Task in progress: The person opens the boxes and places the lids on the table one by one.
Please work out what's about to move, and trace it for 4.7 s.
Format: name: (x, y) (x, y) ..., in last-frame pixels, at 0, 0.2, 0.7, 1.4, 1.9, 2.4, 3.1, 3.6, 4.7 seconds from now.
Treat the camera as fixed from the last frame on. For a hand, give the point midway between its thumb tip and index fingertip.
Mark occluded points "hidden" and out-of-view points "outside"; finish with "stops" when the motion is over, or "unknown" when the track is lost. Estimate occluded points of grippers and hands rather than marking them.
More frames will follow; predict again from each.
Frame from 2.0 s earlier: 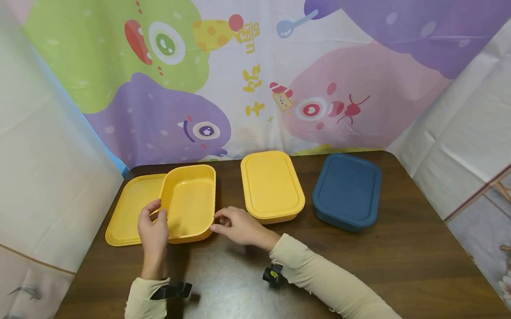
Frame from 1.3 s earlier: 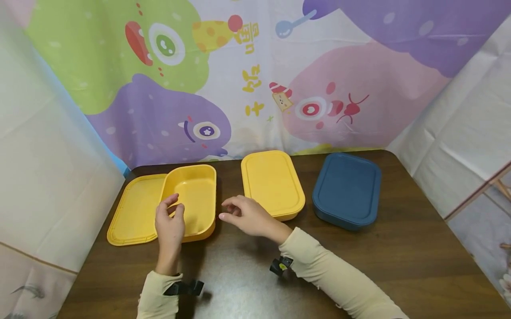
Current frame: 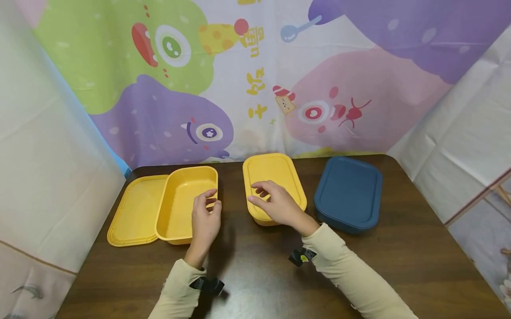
left hand: (217, 194) (221, 193) (231, 195) (243, 199) (245, 201) (245, 200) (247, 201) (248, 200) (251, 202)
right hand: (248, 191) (252, 189) (262, 187) (274, 187) (280, 186) (286, 185) (290, 188) (297, 191) (292, 195)

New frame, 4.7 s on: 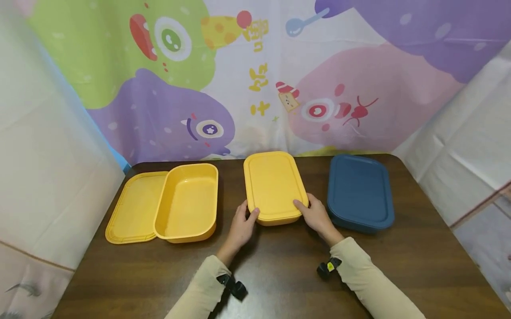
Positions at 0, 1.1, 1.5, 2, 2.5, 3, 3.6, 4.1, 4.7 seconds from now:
yellow plastic lid: (275, 185) (283, 186) (285, 187) (290, 189) (293, 192) (295, 194) stops
yellow plastic box: (278, 222) (284, 224) (286, 224) (291, 228) (295, 230) (298, 233) stops
left hand: (252, 201) (257, 201) (260, 201) (264, 203) (267, 205) unknown
right hand: (293, 195) (298, 198) (300, 198) (305, 200) (309, 203) (312, 206) stops

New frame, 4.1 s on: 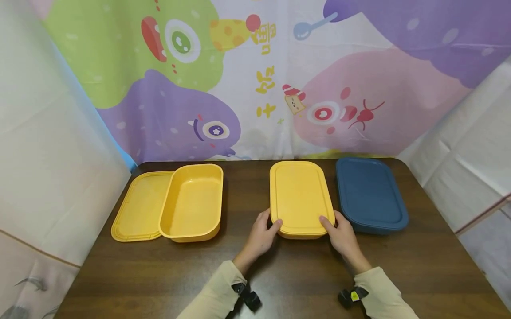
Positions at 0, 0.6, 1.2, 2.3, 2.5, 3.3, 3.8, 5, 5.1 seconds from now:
yellow plastic box: (303, 236) (303, 236) (312, 237) stops
left hand: (273, 211) (276, 209) (300, 219) (307, 228) (307, 228) (307, 229) (307, 229) stops
right hand: (317, 209) (319, 209) (319, 209) (319, 209) (319, 209) (319, 210) (319, 210) (330, 209) (330, 209)

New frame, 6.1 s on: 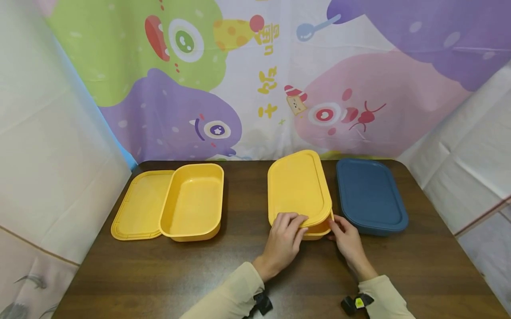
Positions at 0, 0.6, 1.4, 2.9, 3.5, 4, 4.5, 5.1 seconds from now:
yellow plastic lid: (299, 188) (297, 186) (287, 181) (274, 179) (269, 184) (269, 185) (267, 188) (264, 191)
yellow plastic box: (315, 229) (314, 224) (309, 204) (302, 201) stops
left hand: (303, 219) (300, 215) (287, 208) (271, 208) (267, 208) (266, 210) (266, 212) (263, 215)

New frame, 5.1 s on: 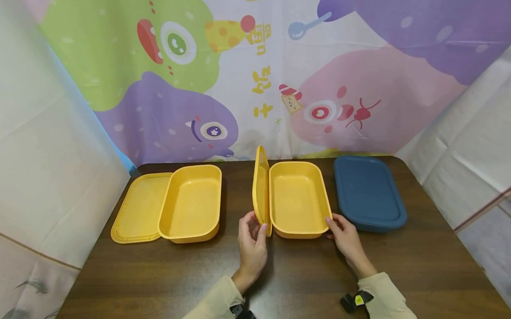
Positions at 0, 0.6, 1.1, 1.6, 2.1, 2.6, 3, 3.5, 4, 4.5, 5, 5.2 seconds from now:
yellow plastic lid: (261, 191) (257, 191) (255, 193) (253, 194) (250, 196) (249, 197) stops
left hand: (260, 215) (254, 216) (252, 219) (249, 223) (245, 224) (242, 226) (241, 227) (238, 228) (238, 233) (240, 234) (239, 234) (236, 232)

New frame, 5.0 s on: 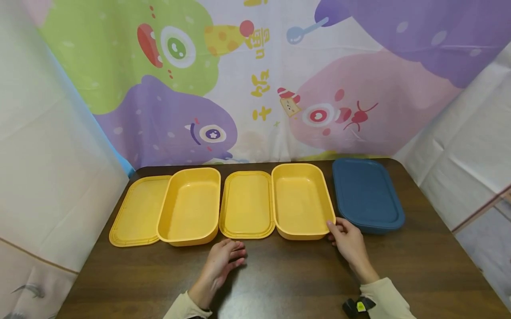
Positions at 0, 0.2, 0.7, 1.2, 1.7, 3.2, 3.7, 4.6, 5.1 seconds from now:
left hand: (238, 237) (235, 234) (246, 225) (262, 218) (271, 216) (272, 212) (279, 208) (302, 202) (317, 204)
right hand: (324, 216) (323, 216) (325, 216) (323, 216) (323, 219) (325, 220) (331, 218) (345, 204) (357, 200)

